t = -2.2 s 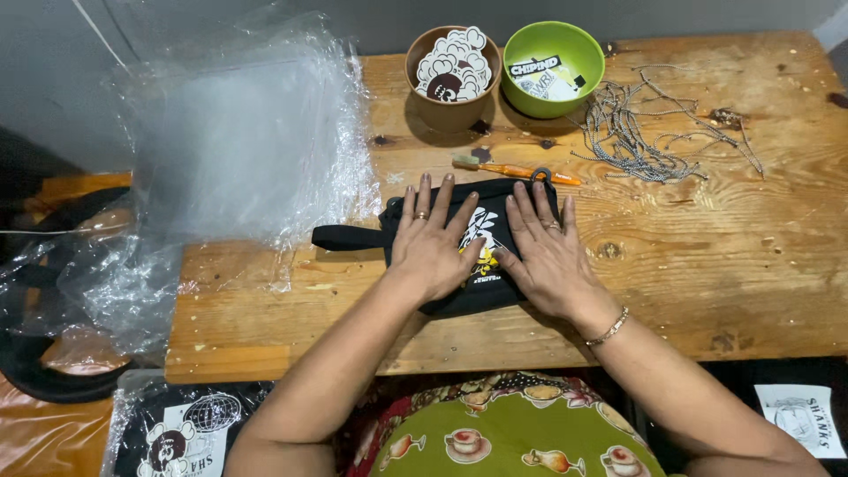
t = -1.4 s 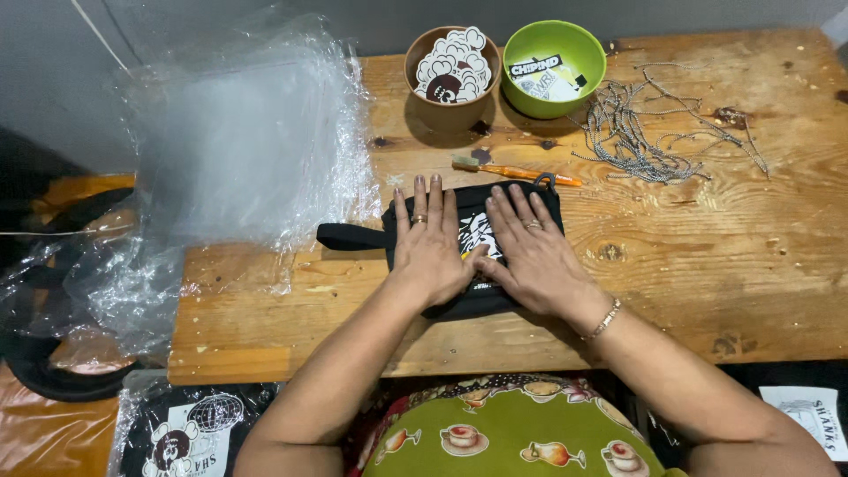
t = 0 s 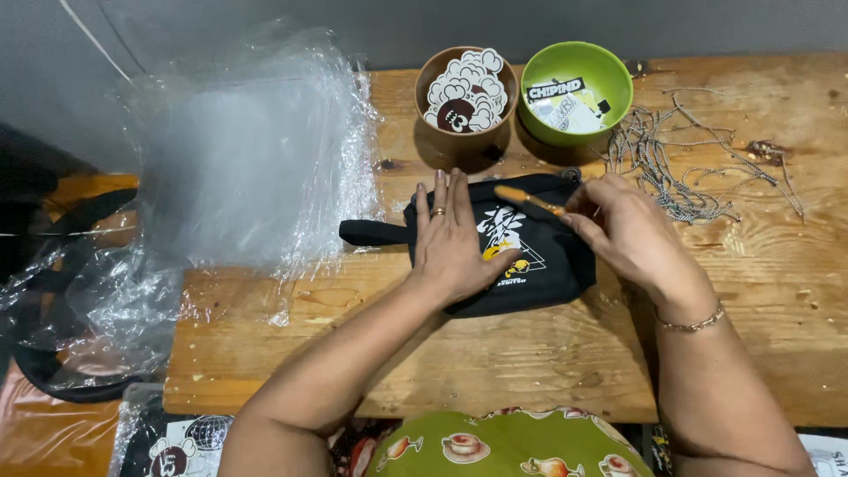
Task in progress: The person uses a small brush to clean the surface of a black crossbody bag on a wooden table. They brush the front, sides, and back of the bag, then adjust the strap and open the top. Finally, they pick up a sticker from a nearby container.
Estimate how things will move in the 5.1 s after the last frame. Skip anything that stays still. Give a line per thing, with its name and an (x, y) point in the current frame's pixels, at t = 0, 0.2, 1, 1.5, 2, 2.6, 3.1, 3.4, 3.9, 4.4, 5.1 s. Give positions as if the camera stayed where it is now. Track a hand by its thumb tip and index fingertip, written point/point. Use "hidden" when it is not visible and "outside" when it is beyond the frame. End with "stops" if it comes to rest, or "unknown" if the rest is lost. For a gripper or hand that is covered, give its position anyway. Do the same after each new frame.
orange toothbrush: (551, 208) (521, 227) (586, 192) (570, 229) (590, 225) (603, 258) (604, 275) (575, 285) (566, 260) (560, 248) (571, 217)
left hand: (520, 255)/(465, 176) (521, 261)/(464, 174) (522, 269)/(462, 173) (504, 235)/(490, 190) (497, 236)/(485, 188) (492, 232)/(479, 186) (490, 229)/(471, 185) (503, 245)/(474, 187) (502, 253)/(486, 199) (505, 261)/(476, 181) (512, 255)/(486, 179)
right hand: (571, 216)/(570, 211) (527, 232)/(532, 223) (609, 198)/(608, 194) (596, 237)/(601, 236) (612, 231)/(608, 219) (638, 257)/(632, 252) (636, 270)/(628, 268) (598, 281)/(601, 284) (590, 259)/(592, 255) (586, 251)/(584, 247) (589, 224)/(602, 223)

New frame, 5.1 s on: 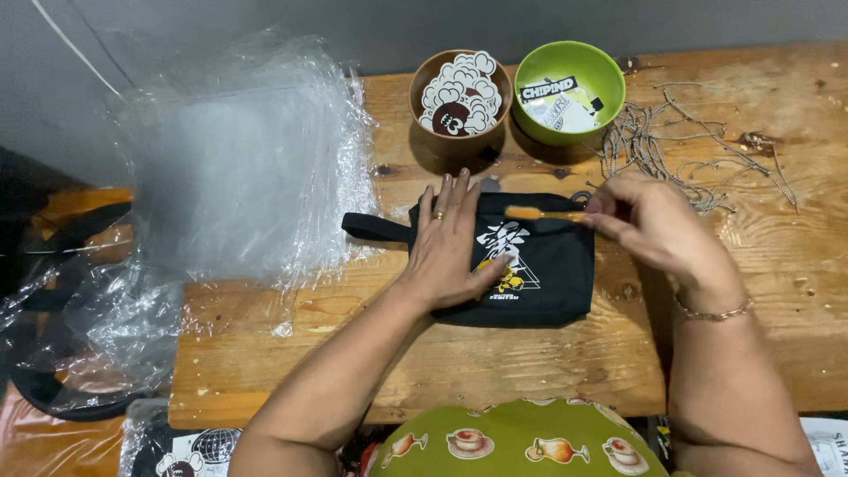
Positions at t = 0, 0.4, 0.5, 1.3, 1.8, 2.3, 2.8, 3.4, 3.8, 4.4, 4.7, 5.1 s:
orange toothbrush: (567, 216) (500, 253) (501, 261) (591, 225) (614, 206) (580, 238) (626, 228) (587, 232) (566, 241) (518, 221) (625, 216) (595, 222)
left hand: (511, 256)/(482, 181) (453, 208)/(480, 179) (477, 218)/(486, 188) (503, 242)/(487, 187) (494, 231)/(480, 184) (492, 227)/(481, 184) (499, 242)/(478, 186) (496, 240)/(477, 187) (491, 237)/(476, 188) (488, 244)/(468, 178) (489, 241)/(473, 186) (480, 238)/(474, 191)
right hand: (585, 222)/(598, 220) (513, 259)/(516, 249) (509, 264)/(513, 255) (614, 232)/(617, 228) (634, 215)/(637, 207) (603, 242)/(603, 239) (659, 233)/(651, 230) (604, 237)/(611, 234) (588, 237)/(598, 234) (524, 229)/(529, 221) (652, 222)/(657, 209) (610, 232)/(628, 224)

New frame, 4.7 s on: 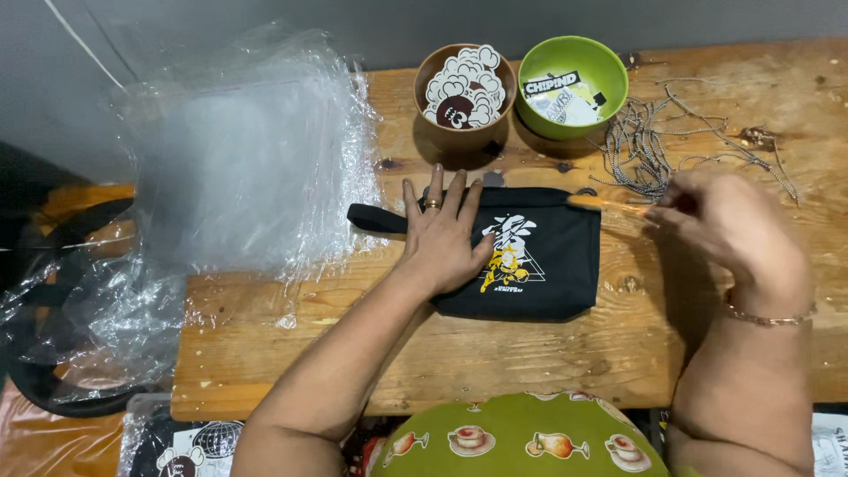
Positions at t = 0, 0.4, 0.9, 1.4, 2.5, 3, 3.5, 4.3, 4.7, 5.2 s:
black printed pouch with strap: (506, 253) (504, 253) (507, 265) (545, 202) (504, 222) (511, 231) stops
orange toothbrush: (628, 208) (599, 214) (572, 179) (729, 177) (644, 156) (585, 183) (609, 183) (512, 243) (537, 256) (572, 239)
left hand: (493, 234)/(477, 179) (484, 230)/(478, 184) (450, 238)/(429, 201) (454, 229)/(451, 203) (502, 241)/(444, 178) (509, 247)/(445, 185) (511, 247)/(447, 185) (507, 240)/(444, 185) (506, 240)/(467, 181) (490, 235)/(471, 187)
right hand: (656, 213)/(660, 201) (614, 224)/(631, 216) (564, 215)/(570, 200) (680, 226)/(693, 196) (662, 175)/(661, 166) (603, 189)/(604, 187) (625, 194)/(628, 189) (518, 249)/(522, 241) (551, 260)/(551, 255) (599, 243)/(595, 237)

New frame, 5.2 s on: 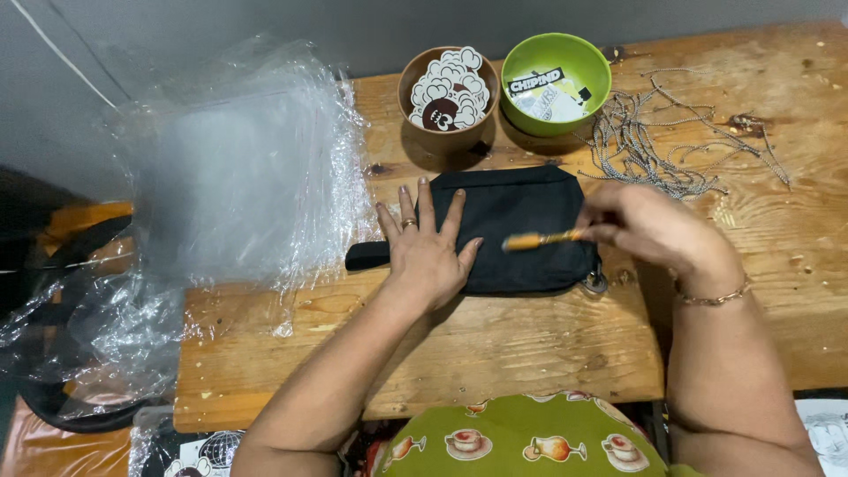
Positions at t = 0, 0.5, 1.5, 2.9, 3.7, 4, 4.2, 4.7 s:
black printed pouch with strap: (501, 232) (500, 233) (496, 234) (499, 234) (505, 250) stops
orange toothbrush: (562, 237) (606, 183) (531, 228) (586, 231) (506, 178) (509, 181) (513, 167) (520, 159)
left hand: (480, 237)/(459, 190) (480, 239)/(459, 191) (479, 245)/(454, 190) (488, 250)/(454, 194) (500, 267)/(464, 208) (510, 281)/(464, 209) (510, 280)/(464, 210) (500, 264)/(464, 201)
right hand: (589, 240)/(585, 235) (630, 188)/(631, 184) (542, 234)/(545, 227) (611, 229)/(607, 229) (528, 180)/(510, 177) (531, 194)/(522, 189) (528, 185)/(527, 181) (519, 243)/(526, 197)

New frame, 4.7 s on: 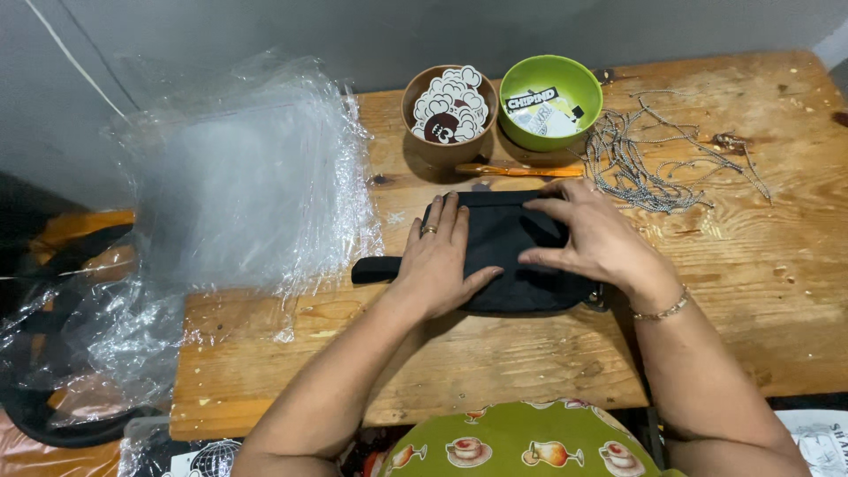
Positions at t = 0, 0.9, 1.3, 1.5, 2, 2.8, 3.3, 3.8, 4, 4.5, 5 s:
black printed pouch with strap: (504, 253) (506, 221) (533, 219) (534, 246) (511, 257) (504, 264) (519, 266) (545, 294) (555, 292) stops
left hand: (499, 271)/(465, 211) (462, 272)/(469, 220) (473, 248)/(447, 197) (460, 228)/(451, 181) (442, 208)/(432, 209) (441, 223)/(442, 218) (458, 239)/(449, 221) (476, 278)/(476, 210) (465, 289)/(480, 215) (463, 274)/(475, 252) (462, 262)/(465, 251)
right hand: (517, 250)/(524, 207) (545, 277)/(547, 227) (612, 223)/(607, 190) (600, 224)/(611, 194) (548, 212)/(566, 182) (537, 212)/(550, 196) (555, 200)/(573, 159) (506, 239)/(496, 224) (513, 234)/(504, 224) (515, 235)/(506, 229) (513, 234)/(511, 228)

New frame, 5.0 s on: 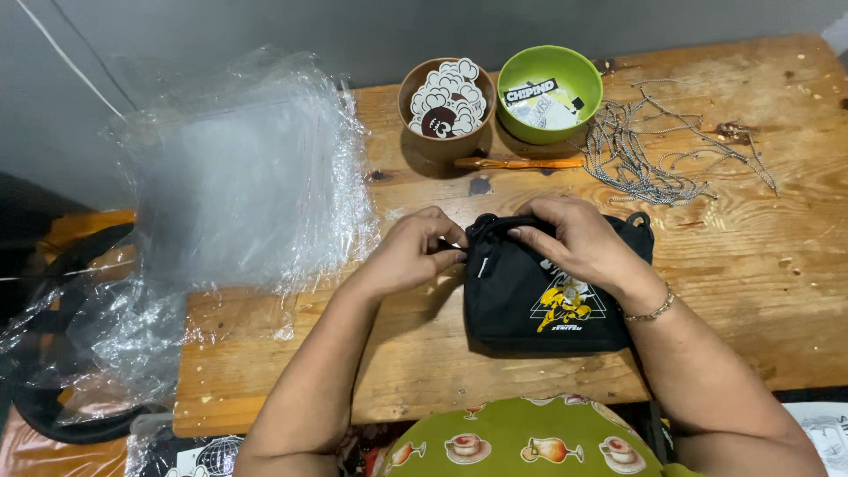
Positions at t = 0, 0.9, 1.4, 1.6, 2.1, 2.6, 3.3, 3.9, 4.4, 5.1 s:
black printed pouch with strap: (556, 286) (551, 288) (540, 302) (541, 298) (530, 294) (494, 274) (475, 263) (468, 275) stops
left hand: (462, 257)/(465, 246) (501, 262)/(483, 244) (490, 253)/(487, 239) (493, 245)/(487, 235) (482, 252)/(445, 203) (510, 273)/(474, 215) (485, 262)/(465, 210) (495, 240)/(467, 201) (516, 234)/(515, 204) (515, 219)/(511, 197)
right hand: (513, 229)/(510, 223) (506, 231)/(508, 221) (525, 269)/(516, 245) (524, 264)/(518, 248) (511, 267)/(501, 237) (510, 240)/(517, 202) (471, 263)/(498, 204) (504, 226)/(504, 218) (521, 220)/(525, 205) (527, 221)/(537, 191)

